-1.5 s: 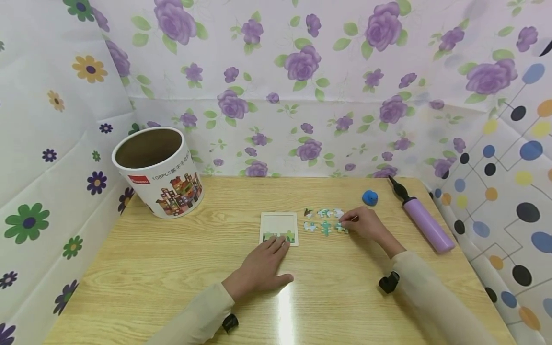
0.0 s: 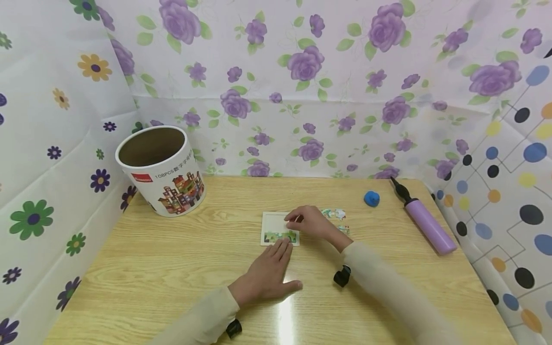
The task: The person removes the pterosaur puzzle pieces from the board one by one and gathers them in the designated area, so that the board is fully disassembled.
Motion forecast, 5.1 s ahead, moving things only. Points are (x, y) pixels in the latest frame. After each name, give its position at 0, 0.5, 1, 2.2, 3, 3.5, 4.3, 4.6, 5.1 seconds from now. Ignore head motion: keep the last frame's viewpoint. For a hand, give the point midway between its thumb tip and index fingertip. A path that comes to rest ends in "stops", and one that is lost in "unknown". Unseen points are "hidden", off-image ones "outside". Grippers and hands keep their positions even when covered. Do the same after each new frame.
green and dark corner puzzle piece: (271, 237) (271, 237) (270, 236) (289, 228) (311, 239) stops
right hand: (283, 221) (269, 227) (266, 231) (285, 218) (308, 230) (308, 235) (301, 229) (293, 228) (279, 228)

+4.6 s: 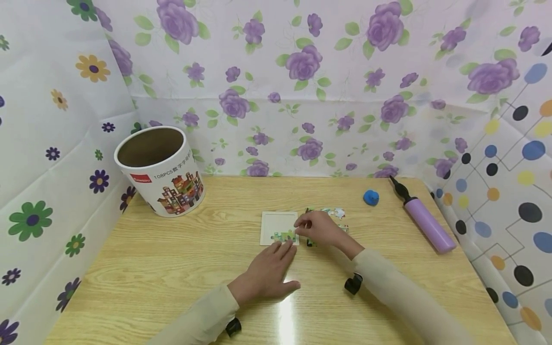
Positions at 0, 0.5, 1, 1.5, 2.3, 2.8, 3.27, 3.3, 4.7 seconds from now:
green edge puzzle piece: (279, 237) (279, 237) (280, 237) (279, 237) (305, 228) (321, 235) (329, 240) stops
right hand: (292, 227) (278, 227) (273, 232) (273, 231) (300, 221) (318, 228) (324, 234) (324, 234) (317, 231)

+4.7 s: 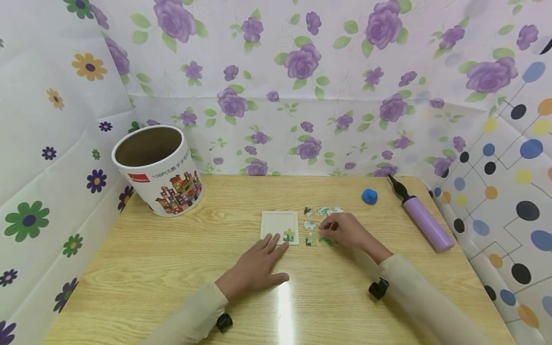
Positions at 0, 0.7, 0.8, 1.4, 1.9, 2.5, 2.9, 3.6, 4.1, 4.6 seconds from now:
green corner puzzle piece: (289, 235) (289, 235) (289, 235) (291, 236) (290, 234) (297, 231) (315, 235) (343, 240) stops
right hand: (316, 230) (291, 226) (289, 227) (285, 228) (286, 231) (295, 224) (311, 225) (339, 230) (341, 234) (339, 235)

